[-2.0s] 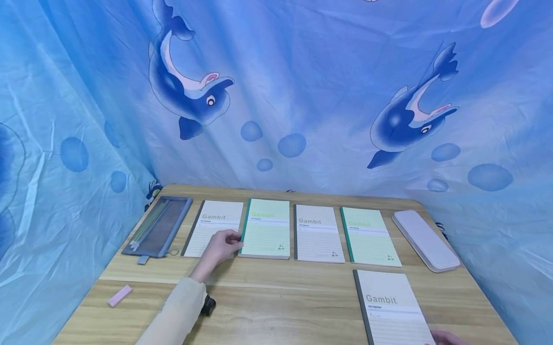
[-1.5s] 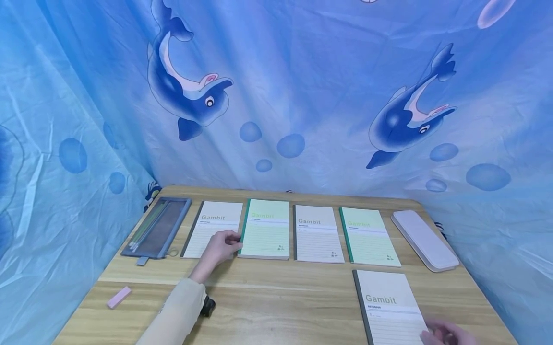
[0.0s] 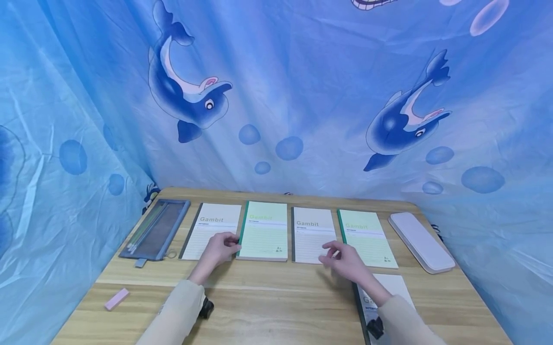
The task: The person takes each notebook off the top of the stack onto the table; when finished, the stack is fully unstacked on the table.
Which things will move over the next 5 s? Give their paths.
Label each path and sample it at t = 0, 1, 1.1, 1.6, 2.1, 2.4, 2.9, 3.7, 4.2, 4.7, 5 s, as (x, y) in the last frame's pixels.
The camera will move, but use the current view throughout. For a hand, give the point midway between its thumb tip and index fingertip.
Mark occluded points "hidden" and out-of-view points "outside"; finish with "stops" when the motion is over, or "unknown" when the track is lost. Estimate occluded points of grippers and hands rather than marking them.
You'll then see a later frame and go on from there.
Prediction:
green Gambit notebook: (264, 230) (264, 230) (264, 230) (264, 230) (264, 230) (264, 230) (264, 230) (265, 230) (268, 230) (272, 231) (276, 232)
right hand: (317, 255) (282, 243) (281, 243) (280, 242) (279, 243) (279, 242) (277, 232) (277, 234) (280, 233) (286, 229) (290, 229)

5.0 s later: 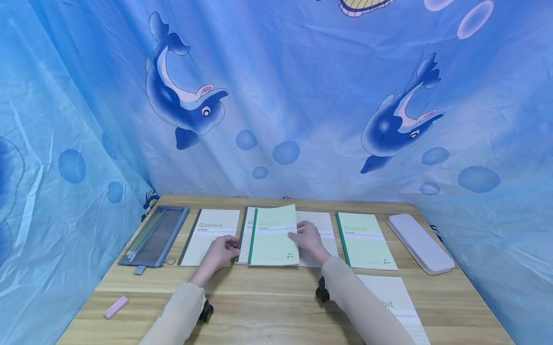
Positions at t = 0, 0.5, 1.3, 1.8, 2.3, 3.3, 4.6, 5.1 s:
green Gambit notebook: (274, 236) (282, 237) (299, 243) (311, 257) (322, 273) (325, 306) (321, 313) (321, 312)
right hand: (288, 232) (298, 232) (314, 241) (328, 254) (338, 270) (341, 305) (341, 318) (341, 319)

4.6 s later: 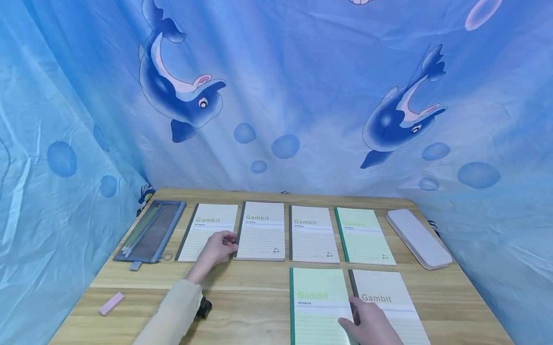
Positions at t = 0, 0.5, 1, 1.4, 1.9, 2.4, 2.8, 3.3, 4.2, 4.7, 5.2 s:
right hand: (341, 314) (340, 315) (338, 306) (331, 285) (314, 259) (292, 243) (282, 234) (275, 235) stops

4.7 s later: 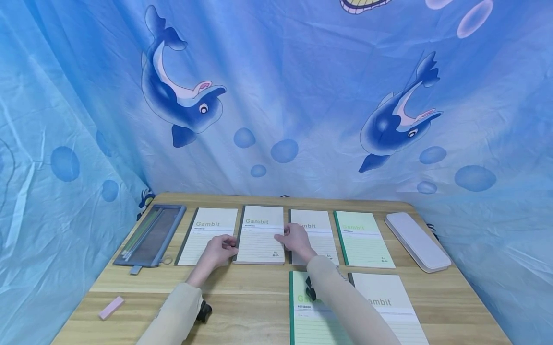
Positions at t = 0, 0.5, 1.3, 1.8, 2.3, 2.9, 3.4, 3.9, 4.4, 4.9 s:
beige Gambit notebook: (260, 234) (261, 234) (266, 233) (271, 236) (273, 241) (272, 253) (270, 274) (265, 296) (260, 308) (256, 312)
right hand: (273, 238) (275, 238) (282, 232) (288, 234) (290, 239) (290, 251) (289, 272) (284, 295) (279, 310) (275, 314)

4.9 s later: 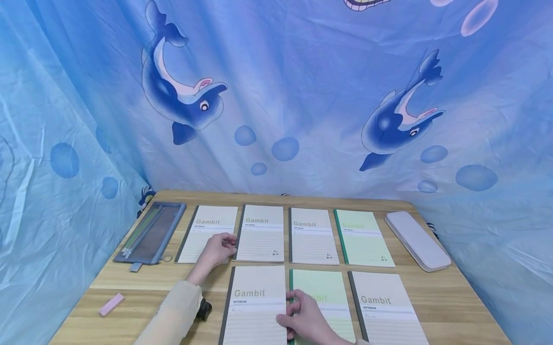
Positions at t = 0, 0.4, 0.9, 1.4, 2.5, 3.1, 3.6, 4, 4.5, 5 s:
left hand: (229, 247) (229, 247) (229, 247) (229, 247) (229, 247) (229, 247) (230, 243) (232, 231) (238, 237) (239, 239)
right hand: (275, 312) (276, 308) (276, 309) (277, 299) (281, 240) (277, 236) stops

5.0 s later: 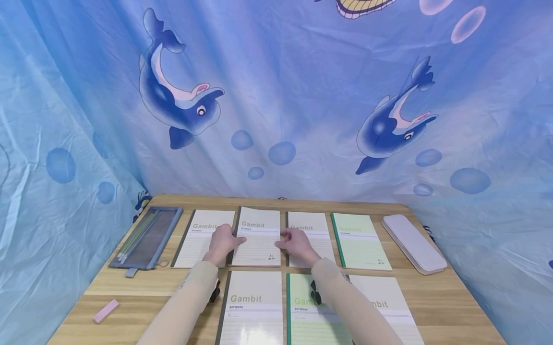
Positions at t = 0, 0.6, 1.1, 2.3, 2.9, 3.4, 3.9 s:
beige Gambit notebook: (257, 237) (245, 237) (230, 236) (183, 275) (175, 302) (174, 313) hidden
left hand: (235, 243) (219, 237) (204, 235) (155, 273) (146, 302) (143, 318) unknown

